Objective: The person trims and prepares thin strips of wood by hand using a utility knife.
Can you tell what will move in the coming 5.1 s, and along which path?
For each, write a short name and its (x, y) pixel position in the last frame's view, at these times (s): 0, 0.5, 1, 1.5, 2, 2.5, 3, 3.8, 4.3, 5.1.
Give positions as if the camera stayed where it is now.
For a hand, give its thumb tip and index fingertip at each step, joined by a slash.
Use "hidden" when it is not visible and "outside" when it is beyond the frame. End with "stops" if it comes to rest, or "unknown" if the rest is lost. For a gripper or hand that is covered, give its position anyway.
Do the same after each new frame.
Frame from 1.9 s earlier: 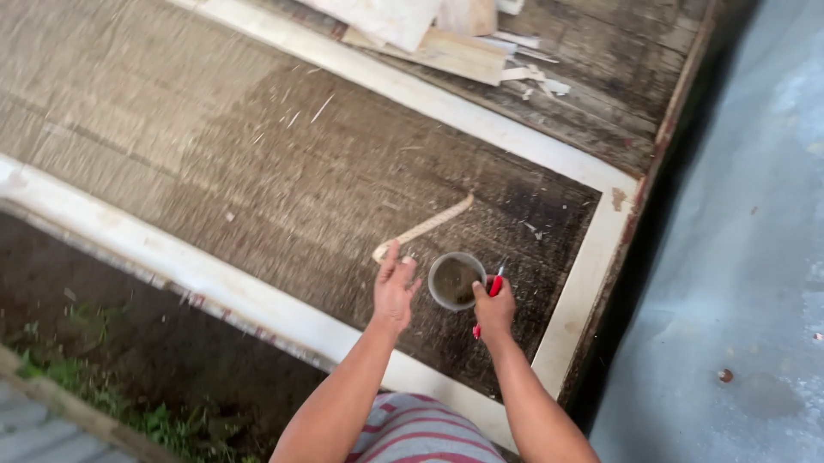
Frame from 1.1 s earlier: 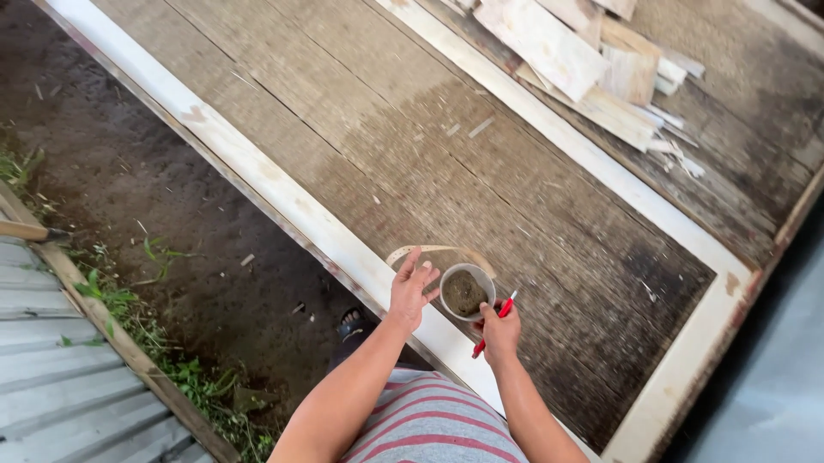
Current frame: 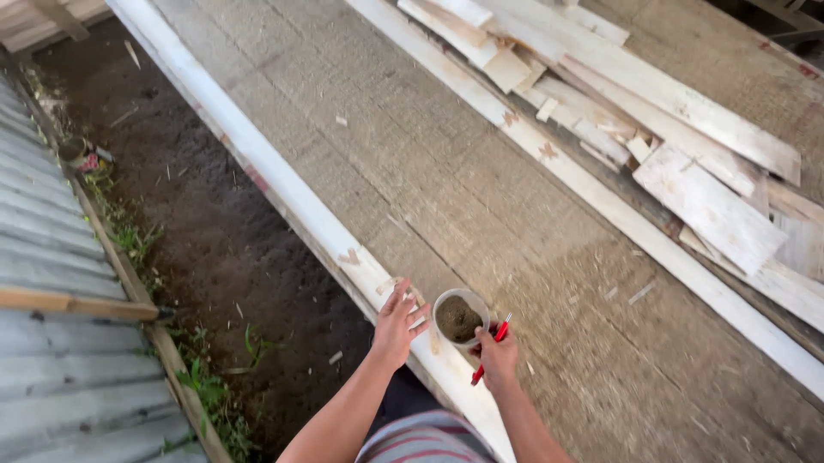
round plastic cup with brown contents: (460, 318) (390, 246) (340, 189) (284, 136) (245, 62) (225, 17) outside stops
red utility knife: (493, 347) (418, 270) (357, 214) (297, 153) (254, 76) (228, 31) (197, 21) (208, 38) (241, 62) (240, 59)
tan perforated tape strip: (418, 298) (348, 225) (295, 158) (233, 98) (198, 28) (182, 3) outside (215, 20) (251, 43) (255, 46)
left hand: (413, 296)/(406, 279) (336, 214)/(336, 209) (276, 150)/(284, 144) (210, 83)/(223, 86) (173, 1)/(189, 11) outside outside outside outside (176, 35)/(181, 36)
right hand: (479, 328)/(484, 327) (403, 249)/(409, 249) (343, 191)/(351, 193) (282, 131)/(291, 134) (240, 55)/(248, 59) (218, 9)/(226, 14) outside/(196, 2) (200, 14)/(204, 17) (227, 36)/(239, 49) (192, 35)/(198, 28)

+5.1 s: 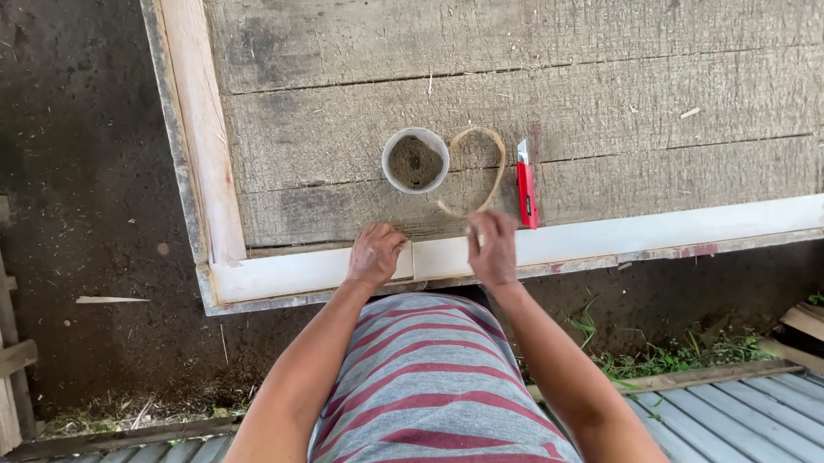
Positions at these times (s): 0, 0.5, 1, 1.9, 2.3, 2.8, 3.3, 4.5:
tan perforated tape strip: (501, 152) (501, 152) (501, 152) (468, 150) (445, 175) (424, 191) (432, 189) (434, 229)
left hand: (401, 248)/(403, 242) (402, 252)/(404, 250) (399, 245)/(402, 254) (400, 223)/(404, 217) (434, 172)/(431, 169) (409, 164)/(412, 159) (440, 207)/(429, 177) (407, 211)/(419, 181)
right hand: (468, 229)/(469, 216) (427, 263)/(427, 241) (453, 225)/(460, 212) (470, 145)/(472, 144) (447, 170)/(452, 175) (427, 198)/(427, 211) (438, 197)/(436, 211) (449, 243)/(449, 253)

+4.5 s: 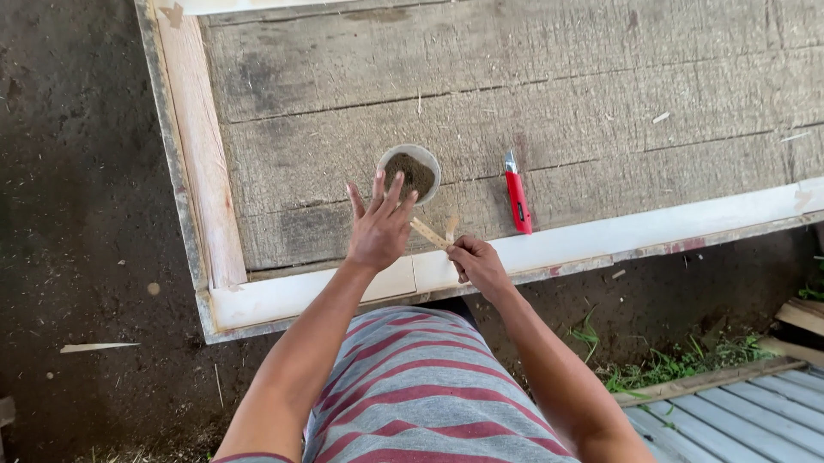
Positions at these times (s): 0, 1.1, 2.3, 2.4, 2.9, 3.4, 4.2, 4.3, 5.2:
tan perforated tape strip: (434, 237) (430, 274) (430, 273) (430, 274) (429, 273) (429, 273) (433, 272) stops
left hand: (407, 221)/(416, 191) (397, 285)/(411, 268) (397, 288)/(417, 275) (397, 288)/(417, 275) (393, 286)/(416, 272) (395, 285)/(415, 273) (418, 270)/(402, 255) stops
right hand: (449, 249)/(450, 260) (446, 275)/(448, 283) stops

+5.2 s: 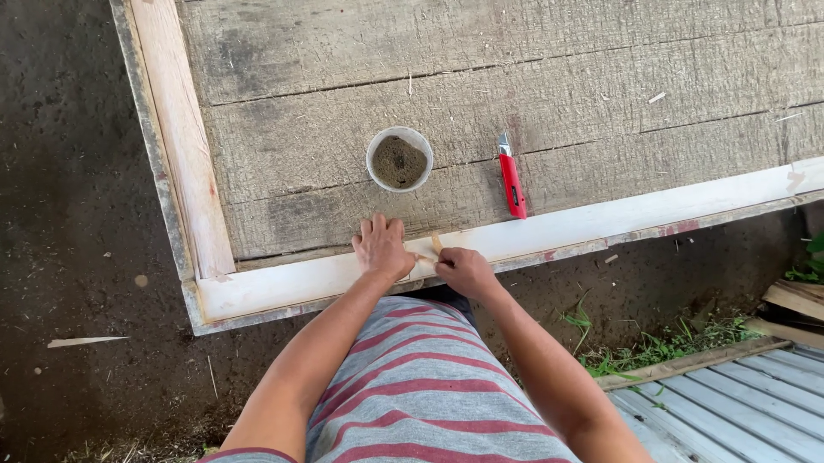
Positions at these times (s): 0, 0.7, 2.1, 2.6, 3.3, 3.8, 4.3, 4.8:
tan perforated tape strip: (431, 256) (429, 247) (418, 196) (413, 178) (416, 179) (428, 199) (450, 279) (433, 254)
left hand: (415, 255)/(400, 239) (411, 257)/(398, 238) (409, 188)/(408, 187) (371, 149)/(375, 139) (409, 200)/(410, 172) (396, 195)/(407, 171) (379, 248)/(385, 232) (388, 260)/(392, 247)
right hand: (441, 263)/(446, 270) (430, 280)/(440, 280) (426, 200)/(421, 207) (425, 190)/(429, 202) (424, 186)/(428, 199) (446, 211)/(450, 222) (433, 267)/(439, 271) (437, 248)/(446, 255)

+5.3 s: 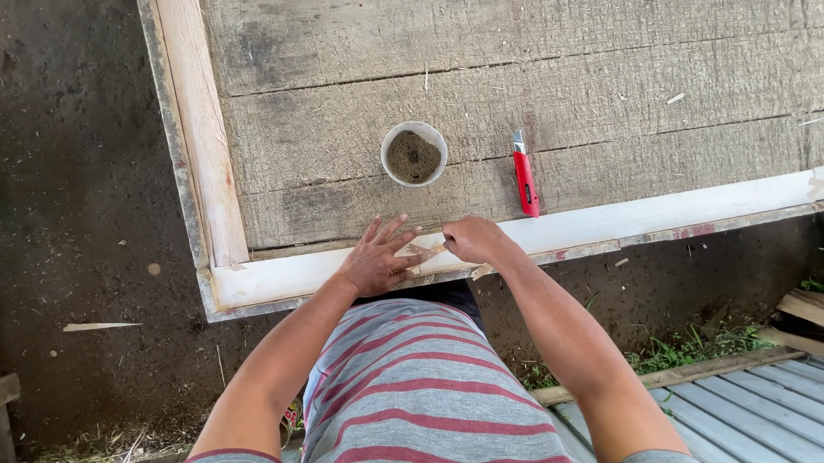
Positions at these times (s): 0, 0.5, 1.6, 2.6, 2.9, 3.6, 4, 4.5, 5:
red utility knife: (525, 176) (525, 176) (525, 176) (468, 281) (459, 268) (471, 273) (468, 266) (450, 249) (430, 228)
tan perforated tape strip: (443, 248) (442, 247) (470, 229) (495, 225) (498, 223) (501, 225) (498, 223) (461, 165) (353, 200)
left hand: (416, 276)/(426, 258) (411, 284)/(422, 261) (419, 253)/(425, 241) (461, 244)/(459, 231) (461, 238)/(456, 230) (470, 236)/(469, 226) (477, 230)/(472, 225) (465, 188)/(462, 186) (368, 229)/(359, 220)
right hand: (450, 243)/(455, 246) (449, 242)/(454, 244) (493, 195)/(506, 174) (463, 302)/(470, 282) (462, 291)/(459, 258) (476, 298)/(473, 271) (471, 281)/(473, 268) (446, 261)/(455, 253) (416, 249)/(440, 236)

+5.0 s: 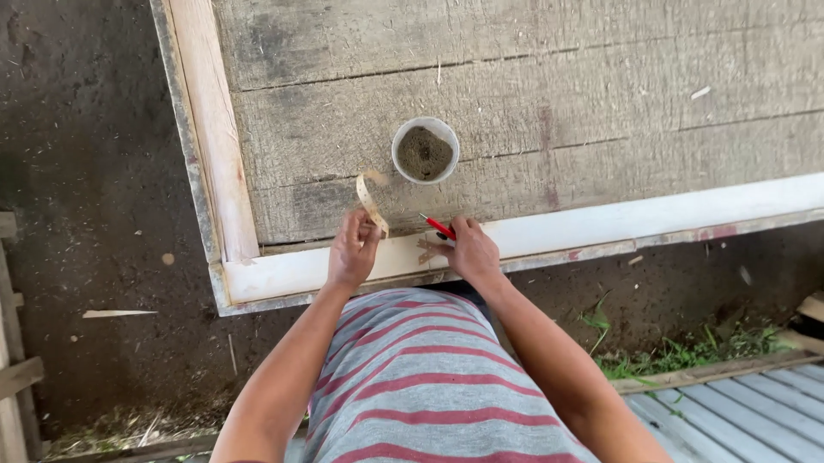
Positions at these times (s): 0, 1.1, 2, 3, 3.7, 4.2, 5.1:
red utility knife: (443, 229) (435, 228) (423, 218) (447, 214) stops
tan perforated tape strip: (366, 198) (336, 214) (324, 223) (421, 163) (448, 167) (464, 176) (442, 148)
left hand: (380, 228)/(371, 218) (362, 238)/(344, 224) (350, 232)/(344, 228) (439, 177)/(409, 159) (416, 148)/(390, 139) (434, 152)/(422, 144) (459, 164)/(444, 135)
right hand: (428, 249)/(452, 235) (424, 255)/(445, 233) (430, 234)/(433, 209) (454, 174)/(457, 175) (480, 183)/(483, 185) (488, 170)/(501, 160) (458, 160)/(467, 170)

